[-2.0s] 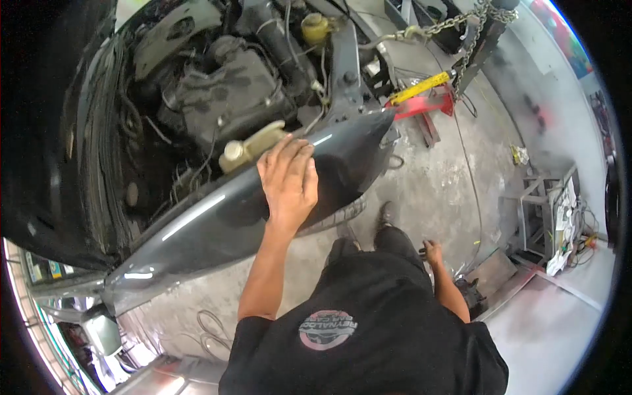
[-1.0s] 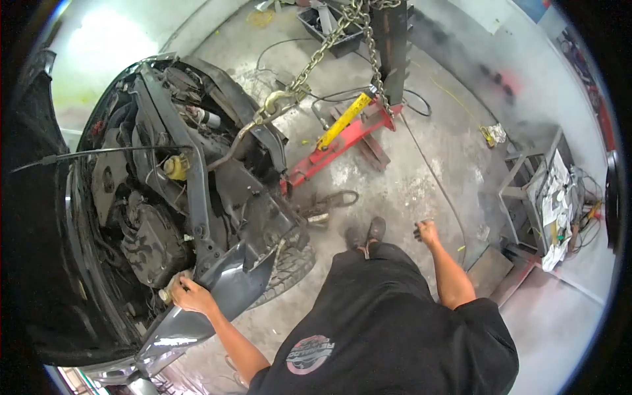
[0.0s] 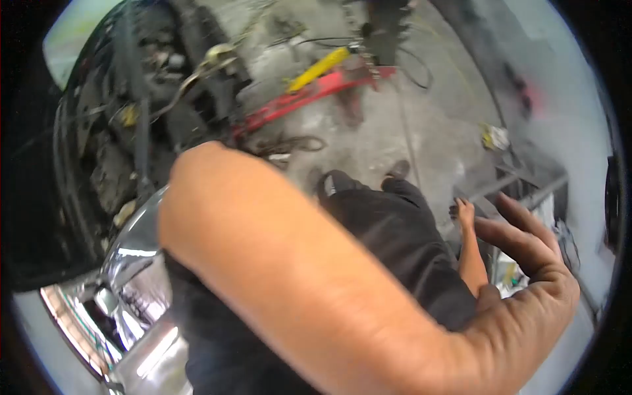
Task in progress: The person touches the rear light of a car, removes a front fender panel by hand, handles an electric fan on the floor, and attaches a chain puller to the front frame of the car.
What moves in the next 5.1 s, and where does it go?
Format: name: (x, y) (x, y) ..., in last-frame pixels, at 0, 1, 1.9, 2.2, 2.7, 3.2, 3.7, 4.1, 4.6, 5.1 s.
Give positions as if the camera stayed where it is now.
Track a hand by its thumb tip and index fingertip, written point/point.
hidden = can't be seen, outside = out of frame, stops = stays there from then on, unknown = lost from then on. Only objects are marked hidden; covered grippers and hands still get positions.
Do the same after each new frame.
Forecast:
left hand: (448, 361)/(457, 334) (412, 30)/(403, 29) outside outside outside outside outside outside outside outside
right hand: (452, 204)/(452, 200) (516, 70)/(514, 75) outside outside outside outside outside outside outside outside

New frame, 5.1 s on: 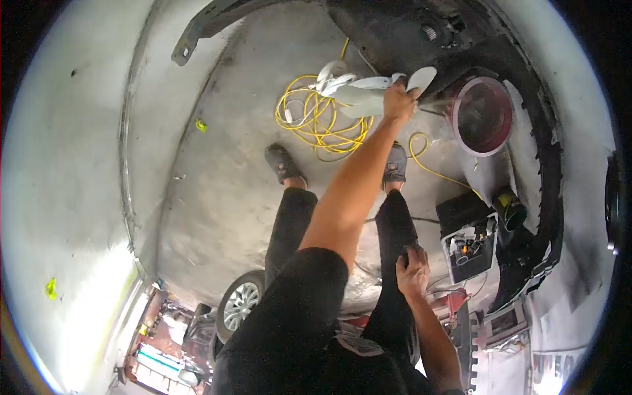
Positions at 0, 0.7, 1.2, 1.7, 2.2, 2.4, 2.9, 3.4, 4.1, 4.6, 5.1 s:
white electric fan with pale blades: (367, 93) (276, 93) (219, 75) (206, 73) (218, 73) (217, 62) (232, 46) (253, 69) (275, 83) (275, 106) (307, 115)
left hand: (420, 90)/(409, 85) (228, 91)/(229, 88) (170, 82)/(170, 78) (159, 85)/(159, 83) (166, 87)/(170, 82) (167, 78)/(171, 74) (179, 67)/(185, 65) (222, 104)/(230, 101) (243, 123)/(241, 109) (236, 101)/(228, 93) (255, 119)/(246, 109)
right hand: (401, 259)/(408, 246) (381, 258)/(389, 246) (378, 255)/(385, 246) (376, 254)/(383, 245) (374, 254)/(379, 247) (373, 254)/(380, 247) (372, 251)/(380, 243) (319, 184)/(328, 169) (260, 78)/(264, 54) (241, 109)/(241, 80) (247, 112)/(252, 83)

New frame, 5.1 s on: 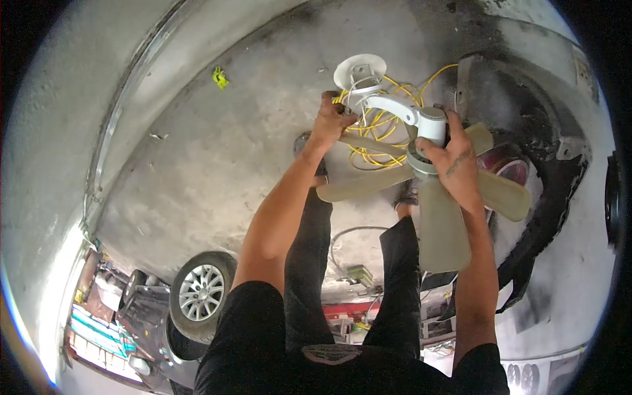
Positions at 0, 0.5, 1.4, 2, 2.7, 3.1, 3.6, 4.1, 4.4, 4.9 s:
white electric fan with pale blades: (423, 148) (404, 155) (402, 166) (397, 168) (414, 142) (392, 89) (343, 33) (331, 12) (315, 14) (315, 14)
left hand: (355, 118)/(339, 95) (382, 92)/(373, 91) (340, 87)/(339, 83) (336, 89)/(336, 91) (336, 73)/(336, 82) (311, 49)/(303, 46) (299, 227)/(297, 218) (303, 262)/(295, 247) (311, 258)/(307, 245) (245, 306)/(243, 292)
right hand: (423, 141)/(440, 109) (403, 159)/(410, 120) (406, 175)/(407, 136) (403, 176)/(404, 135) (400, 141)/(410, 97) (373, 75)/(391, 43) (316, 17)/(332, 4) outside (386, 158)/(388, 135) (423, 346)/(428, 333)

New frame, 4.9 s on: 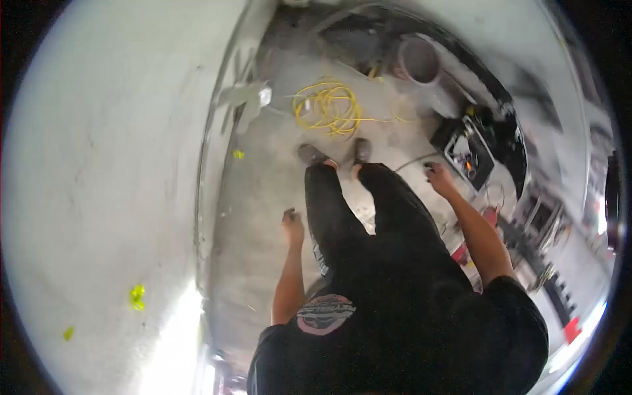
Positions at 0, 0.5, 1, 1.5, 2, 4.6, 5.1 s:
left hand: (296, 214)/(293, 209) (295, 225)/(294, 223) (391, 134)/(387, 129) (490, 219)/(487, 215) (523, 247)/(521, 245) unknown
right hand: (428, 174)/(425, 166) (453, 215)/(450, 207) (405, 277)/(406, 270) (446, 294)/(445, 292) (464, 347)/(462, 351) unknown

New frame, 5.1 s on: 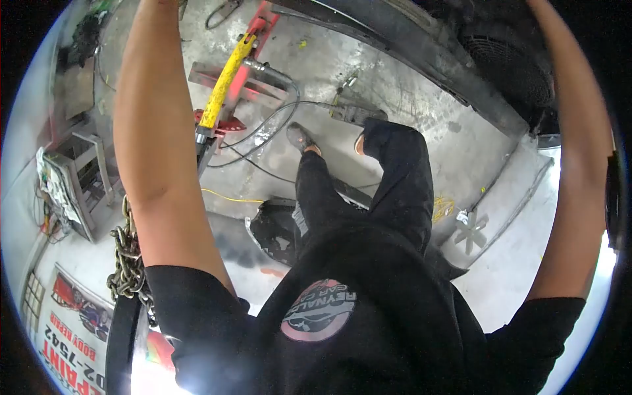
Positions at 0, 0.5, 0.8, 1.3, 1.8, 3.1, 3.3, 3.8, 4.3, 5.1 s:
heavy metal chain with clevis hook: (126, 257) (126, 257) (126, 257) (126, 257) (126, 257) (90, 205) (94, 200) (94, 200) (103, 220) (105, 189)

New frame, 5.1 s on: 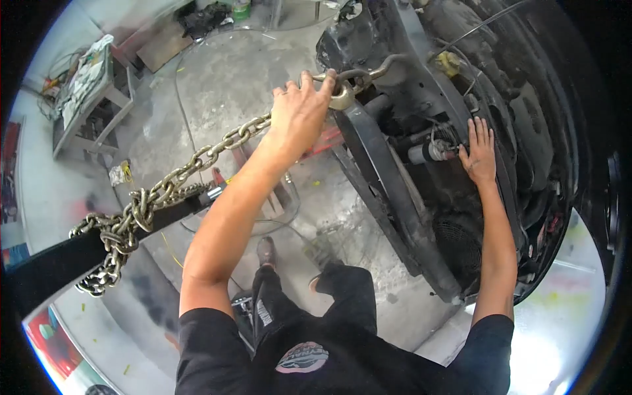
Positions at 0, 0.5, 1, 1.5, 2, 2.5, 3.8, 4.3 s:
heavy metal chain with clevis hook: (207, 155) (208, 138) (189, 152) (194, 141) stops
left hand: (325, 120)/(330, 76) (321, 102)/(333, 75) (278, 150)/(275, 105) (184, 211)/(166, 181) unknown
right hand: (466, 144)/(472, 120) (468, 147)/(475, 124) (468, 155)/(478, 132) (467, 150)/(474, 128) stops

